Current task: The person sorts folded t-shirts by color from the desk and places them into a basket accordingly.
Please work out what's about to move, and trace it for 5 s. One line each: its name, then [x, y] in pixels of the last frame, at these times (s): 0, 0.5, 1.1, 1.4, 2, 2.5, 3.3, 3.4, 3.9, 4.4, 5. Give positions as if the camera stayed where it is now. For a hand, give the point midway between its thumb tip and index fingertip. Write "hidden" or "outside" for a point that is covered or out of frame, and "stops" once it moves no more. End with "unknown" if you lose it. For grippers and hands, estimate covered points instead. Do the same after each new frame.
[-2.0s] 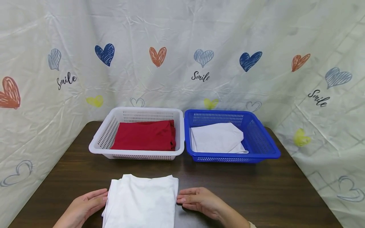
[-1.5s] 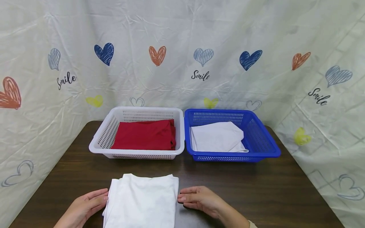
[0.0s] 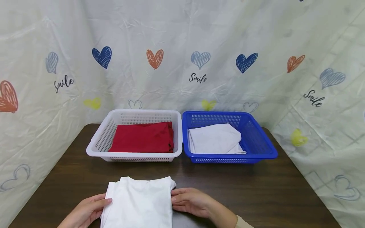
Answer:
folded white t-shirt: [138, 204] [137, 204] [138, 204] [139, 204] [142, 202] [146, 199] [151, 193] [151, 193] [151, 191] [160, 181] [170, 165]
left hand: [117, 199] [121, 198] [124, 199] [124, 198] [126, 196] [128, 191] [131, 183] [132, 182] [133, 180] [141, 168] [152, 151]
right hand: [175, 197] [168, 197] [163, 199] [164, 199] [169, 196] [173, 193] [180, 187] [181, 187] [182, 183] [190, 174] [199, 159]

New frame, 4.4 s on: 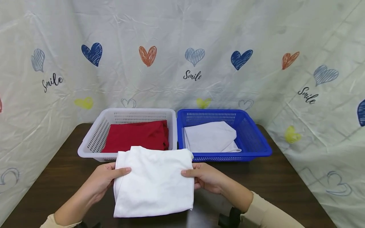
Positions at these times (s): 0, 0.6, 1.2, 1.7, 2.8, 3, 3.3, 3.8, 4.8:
folded white t-shirt: [154, 181] [165, 165] [172, 152] [179, 144] [192, 131] [193, 130] [196, 125] [201, 120] [210, 115]
left hand: [135, 169] [145, 151] [152, 139] [159, 131] [173, 119] [175, 118] [178, 115] [183, 110] [193, 105]
right hand: [184, 173] [194, 158] [201, 146] [207, 139] [219, 125] [220, 123] [223, 120] [226, 115] [236, 110]

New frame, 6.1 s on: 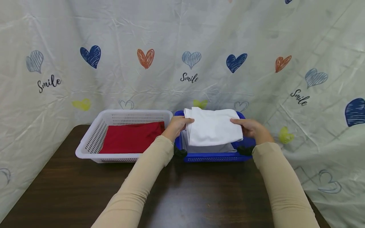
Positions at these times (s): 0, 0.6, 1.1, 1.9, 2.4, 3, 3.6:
folded white t-shirt: [213, 127] [214, 131] [214, 134] [215, 138] [215, 140] [215, 140] hidden
left hand: [198, 120] [197, 125] [197, 126] [197, 131] [199, 134] [196, 134] unknown
right hand: [235, 121] [235, 126] [235, 130] [237, 135] stops

